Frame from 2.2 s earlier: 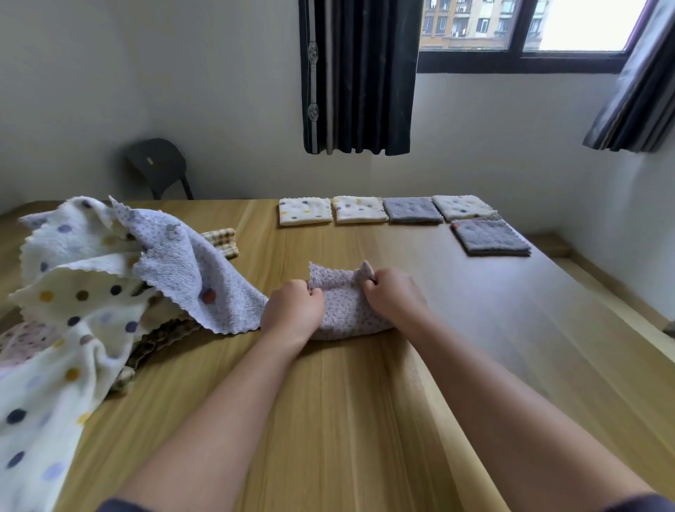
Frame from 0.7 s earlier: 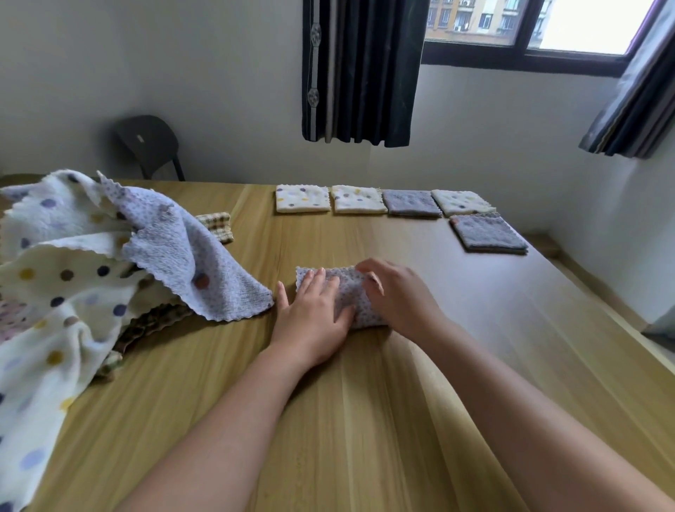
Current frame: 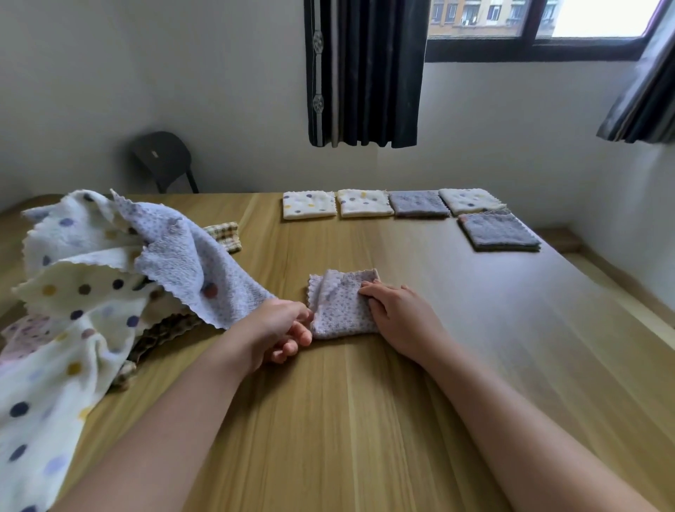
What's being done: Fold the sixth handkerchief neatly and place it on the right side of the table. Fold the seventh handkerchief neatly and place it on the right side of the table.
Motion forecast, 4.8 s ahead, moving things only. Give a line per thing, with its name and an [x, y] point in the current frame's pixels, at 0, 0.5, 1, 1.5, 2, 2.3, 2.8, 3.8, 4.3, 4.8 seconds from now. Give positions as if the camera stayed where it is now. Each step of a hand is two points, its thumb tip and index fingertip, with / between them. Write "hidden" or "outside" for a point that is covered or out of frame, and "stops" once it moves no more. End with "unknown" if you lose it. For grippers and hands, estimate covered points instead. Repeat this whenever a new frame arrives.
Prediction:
lavender speckled handkerchief: [344, 304] [348, 303] [345, 301] [346, 302] [345, 302] [345, 305] [347, 300] [383, 275] [425, 231] [427, 229]
left hand: [306, 315]/[315, 322] [322, 317]/[320, 318] [336, 323]/[325, 328] [336, 334]/[324, 325] [333, 328]/[327, 328] [328, 327]/[319, 333] [346, 306]/[335, 280] [328, 272]/[317, 252] stops
right hand: [371, 296]/[358, 290] [374, 295]/[359, 290] [375, 294]/[360, 292] [375, 295]/[357, 286] [381, 298]/[358, 284] [380, 298]/[357, 284] [376, 298]/[357, 285] [367, 290]/[361, 266] [413, 243]/[409, 228] [418, 237]/[413, 219]

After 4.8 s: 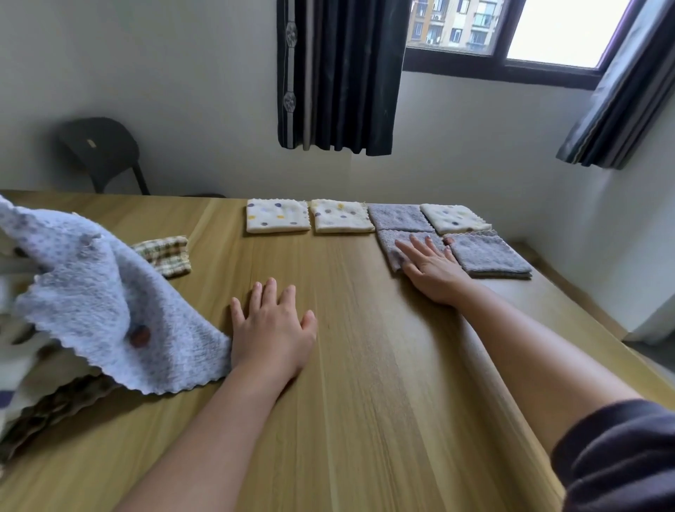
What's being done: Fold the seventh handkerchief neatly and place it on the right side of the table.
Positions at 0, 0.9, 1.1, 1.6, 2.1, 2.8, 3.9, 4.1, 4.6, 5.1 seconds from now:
lavender speckled handkerchief: [105, 306] [61, 306] [57, 297] [288, 377] [337, 397] [312, 399] [313, 403] [301, 405] [300, 409] [316, 419]
left hand: [306, 304]/[287, 275] [89, 360]/[32, 300] [77, 359]/[20, 299] [130, 382]/[136, 336] [247, 412]/[241, 414] [289, 452]/[276, 449] [219, 389]/[219, 389] [201, 394]/[211, 386] [205, 406]/[217, 388] [191, 406]/[201, 394]
right hand: [402, 260]/[396, 239] [95, 345]/[121, 274] [123, 307]/[119, 320] [362, 308]/[346, 309] [445, 334]/[449, 302] [326, 504]/[322, 410] [354, 438]/[364, 387] [374, 414]/[376, 382] [355, 431]/[355, 412] [410, 393]/[415, 399]

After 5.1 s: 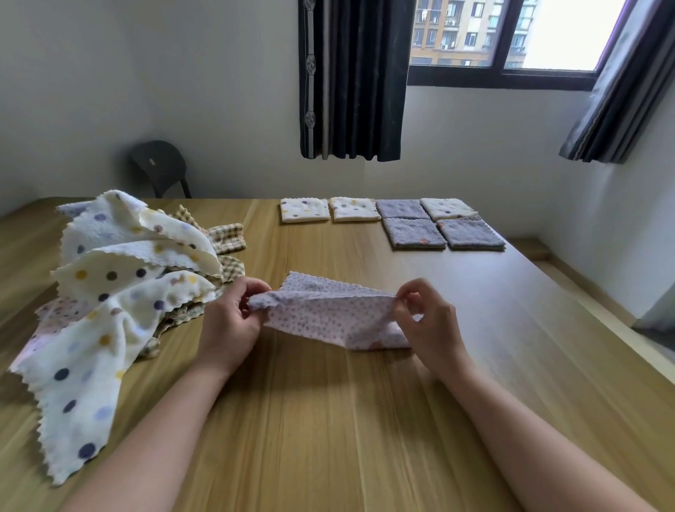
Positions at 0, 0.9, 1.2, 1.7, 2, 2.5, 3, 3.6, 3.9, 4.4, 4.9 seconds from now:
lavender speckled handkerchief: [337, 314] [336, 318] [346, 348] [338, 344] [336, 346] [335, 368] [333, 370] [334, 367] [345, 358] [349, 312] [345, 296]
left hand: [265, 308]/[273, 296] [267, 286]/[276, 293] [262, 265]/[291, 275] [272, 283]/[280, 277] [264, 288]/[270, 288] [238, 379]/[255, 369] [241, 397]/[257, 392] [324, 356]/[290, 315] [318, 314]/[296, 292] [356, 329]/[346, 309] [340, 325]/[331, 325]
right hand: [395, 303]/[396, 302] [402, 294]/[391, 279] [429, 260]/[400, 245] [397, 280]/[390, 268] [399, 287]/[390, 281] [415, 360]/[395, 357] [419, 391]/[394, 382] [353, 377]/[337, 336] [373, 343]/[363, 341] [367, 321]/[357, 301] [364, 341]/[345, 310]

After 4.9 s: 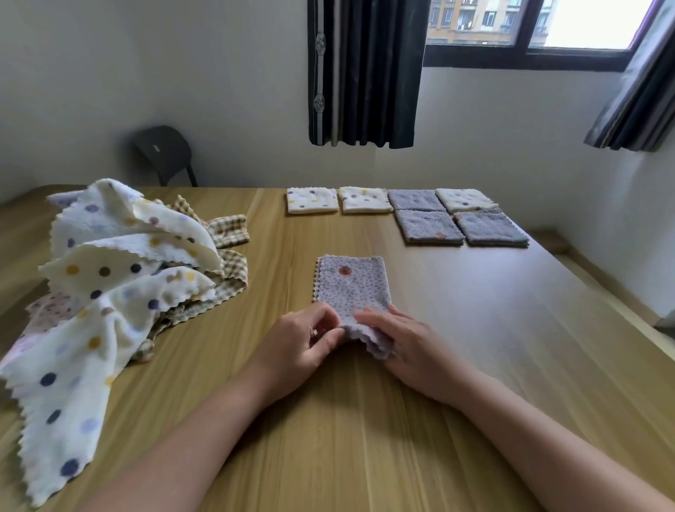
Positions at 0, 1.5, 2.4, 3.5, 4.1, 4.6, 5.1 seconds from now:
left hand: [347, 333]/[337, 331] [315, 279]/[312, 285] [343, 292]/[332, 266] [324, 282]/[311, 249] [304, 303]/[312, 306] [323, 319]/[318, 310] [325, 324]/[322, 320]
right hand: [373, 349]/[353, 315] [360, 260]/[366, 273] [356, 264]/[369, 277] [368, 287]/[359, 278] [366, 285]/[350, 287] [368, 291]/[349, 287] [367, 289]/[343, 286]

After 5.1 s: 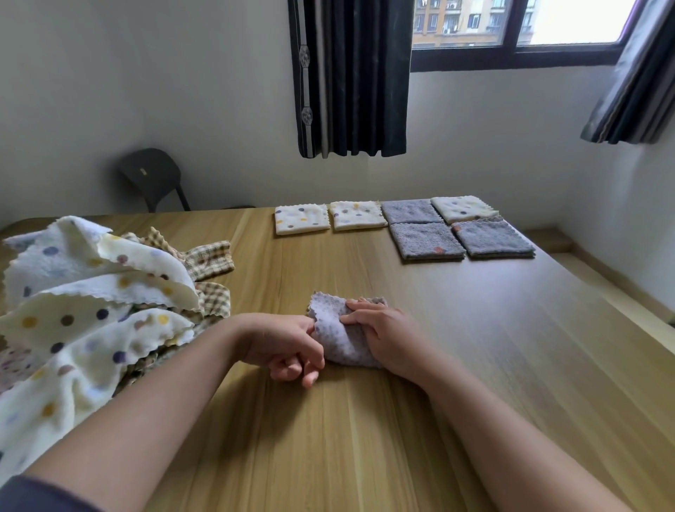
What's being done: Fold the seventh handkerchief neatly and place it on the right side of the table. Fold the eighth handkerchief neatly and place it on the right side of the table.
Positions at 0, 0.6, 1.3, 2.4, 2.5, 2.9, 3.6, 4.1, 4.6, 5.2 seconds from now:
lavender speckled handkerchief: [346, 330] [344, 332] [355, 333] [353, 331] [348, 330] [366, 275] [369, 246] stops
cream polka-dot handkerchief: [93, 279] [93, 279] [93, 279] [93, 279] [93, 279] [93, 279] [93, 279] [93, 279] [81, 280] [220, 295]
left hand: [318, 365]/[313, 362] [309, 367]/[307, 353] [363, 321]/[356, 292] [311, 303]/[302, 270] [303, 298]/[293, 265] [302, 303]/[286, 278] [296, 298]/[284, 278] [150, 338]/[141, 330] [148, 347]/[143, 334] [144, 344]/[141, 335]
right hand: [364, 318]/[338, 315] [361, 318]/[337, 315] [410, 305]/[390, 295] [369, 323]/[360, 325] [340, 326]/[331, 303] [335, 277]/[339, 256] [330, 243]/[337, 222] [166, 272]/[176, 245] [150, 270]/[164, 263] [297, 225]/[288, 238]

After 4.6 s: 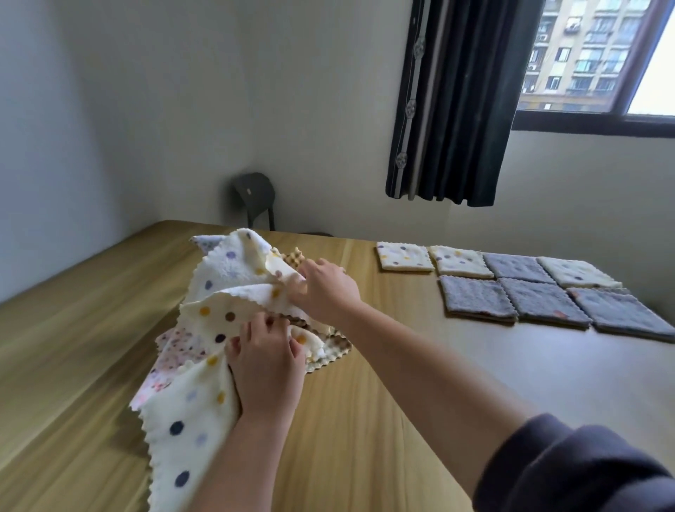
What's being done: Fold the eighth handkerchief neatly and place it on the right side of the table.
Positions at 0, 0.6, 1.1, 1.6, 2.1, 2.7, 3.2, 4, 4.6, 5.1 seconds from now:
cream polka-dot handkerchief: [243, 281] [374, 319] [502, 447] [497, 432] [491, 406] [502, 410] [513, 431] [475, 393] [490, 393] [482, 386]
left hand: [284, 353]/[282, 340] [279, 349]/[278, 340] [477, 442]/[454, 397] [497, 499]/[470, 481] [442, 448]/[461, 439] [420, 405]/[429, 402] [432, 403]/[428, 404] [393, 342]/[393, 360] [460, 372]/[458, 346] [461, 383]/[439, 343]
right hand: [296, 283]/[304, 277] [449, 266]/[441, 277] [586, 421]/[578, 406] [542, 451]/[524, 419] [577, 449]/[536, 414] [588, 428]/[589, 439] [601, 430]/[596, 436] [548, 361]/[551, 376] [532, 361]/[535, 347] [516, 400]/[494, 397]

